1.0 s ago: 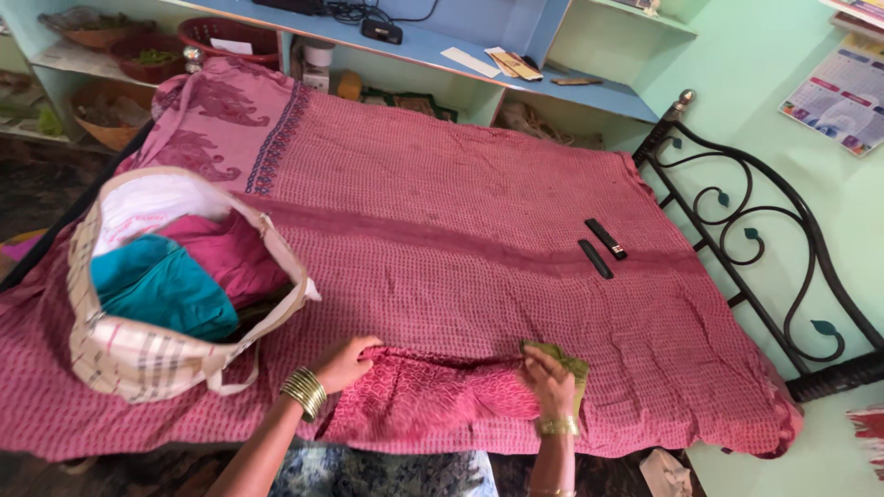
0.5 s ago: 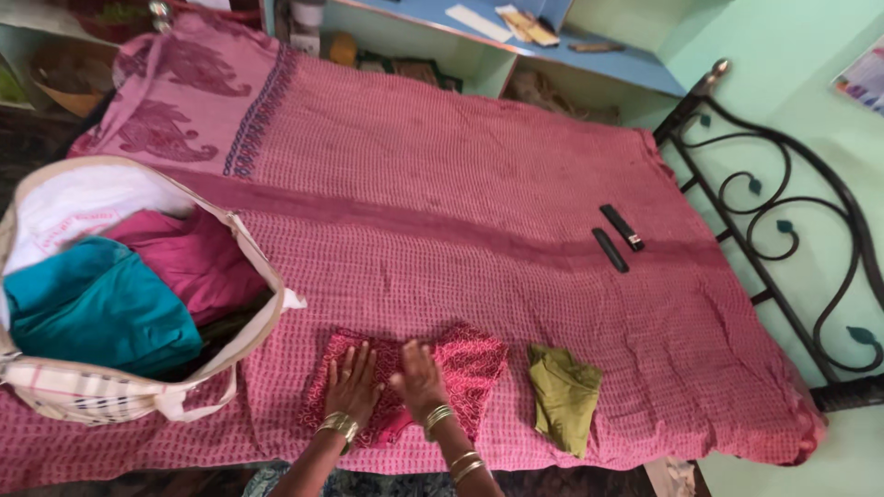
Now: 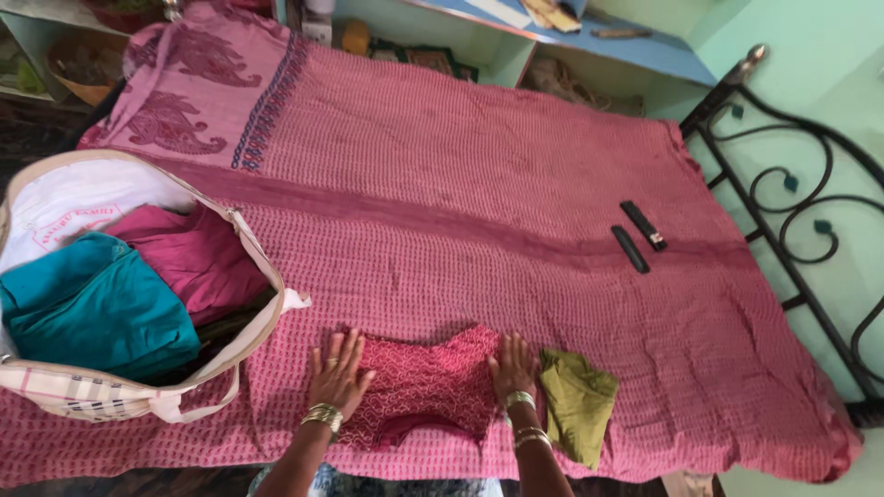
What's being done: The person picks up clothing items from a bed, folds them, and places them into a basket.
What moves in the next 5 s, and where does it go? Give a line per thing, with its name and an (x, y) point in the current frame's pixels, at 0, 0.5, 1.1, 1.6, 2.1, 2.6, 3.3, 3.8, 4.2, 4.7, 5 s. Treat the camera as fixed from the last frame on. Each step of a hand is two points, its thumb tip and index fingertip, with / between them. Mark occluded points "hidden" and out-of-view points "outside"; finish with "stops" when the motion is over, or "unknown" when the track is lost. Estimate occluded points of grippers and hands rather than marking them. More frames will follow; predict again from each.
left hand: (372, 369)/(359, 336) (399, 379)/(392, 346) (391, 386)/(386, 350) (341, 395)/(327, 358) (332, 435)/(325, 391) (397, 406)/(390, 372) (368, 353)/(352, 316) (392, 370)/(388, 337) (408, 370)/(398, 329) (378, 354)/(371, 320) (391, 359)/(380, 319)
right hand: (488, 354)/(508, 329) (423, 377)/(435, 344) (400, 392)/(414, 356) (477, 407)/(495, 377) (434, 427)/(456, 390) (446, 369)/(477, 346) (452, 375)/(475, 354) stops

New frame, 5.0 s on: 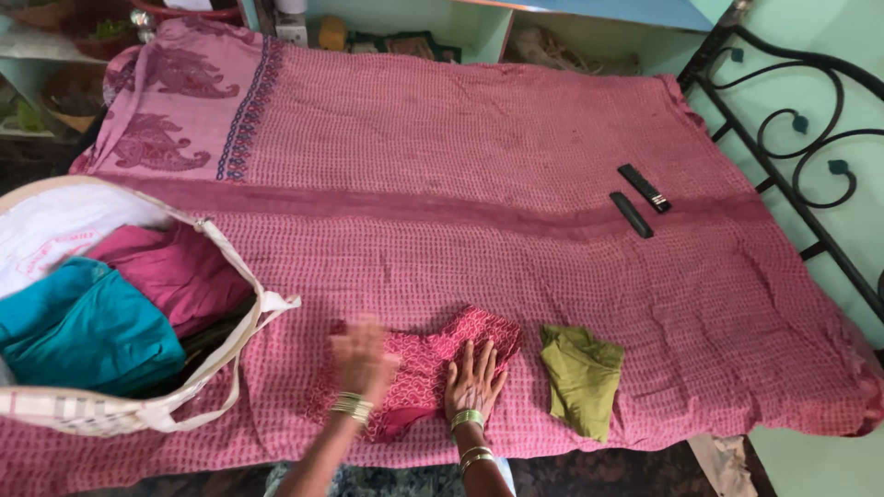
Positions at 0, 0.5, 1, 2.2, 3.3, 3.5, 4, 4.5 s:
left hand: (390, 355)/(374, 317) (372, 357)/(362, 325) (446, 394)/(435, 356) (367, 373)/(360, 341) (370, 371)/(360, 341) (368, 376)/(359, 348) (365, 372)/(357, 343) (368, 371)/(356, 339)
right hand: (452, 364)/(472, 340) (455, 363)/(475, 340) (454, 365)/(473, 341) (480, 345)/(495, 320) (387, 392)/(397, 360) (388, 383)/(409, 346) (467, 358)/(482, 343) (455, 365)/(479, 337)

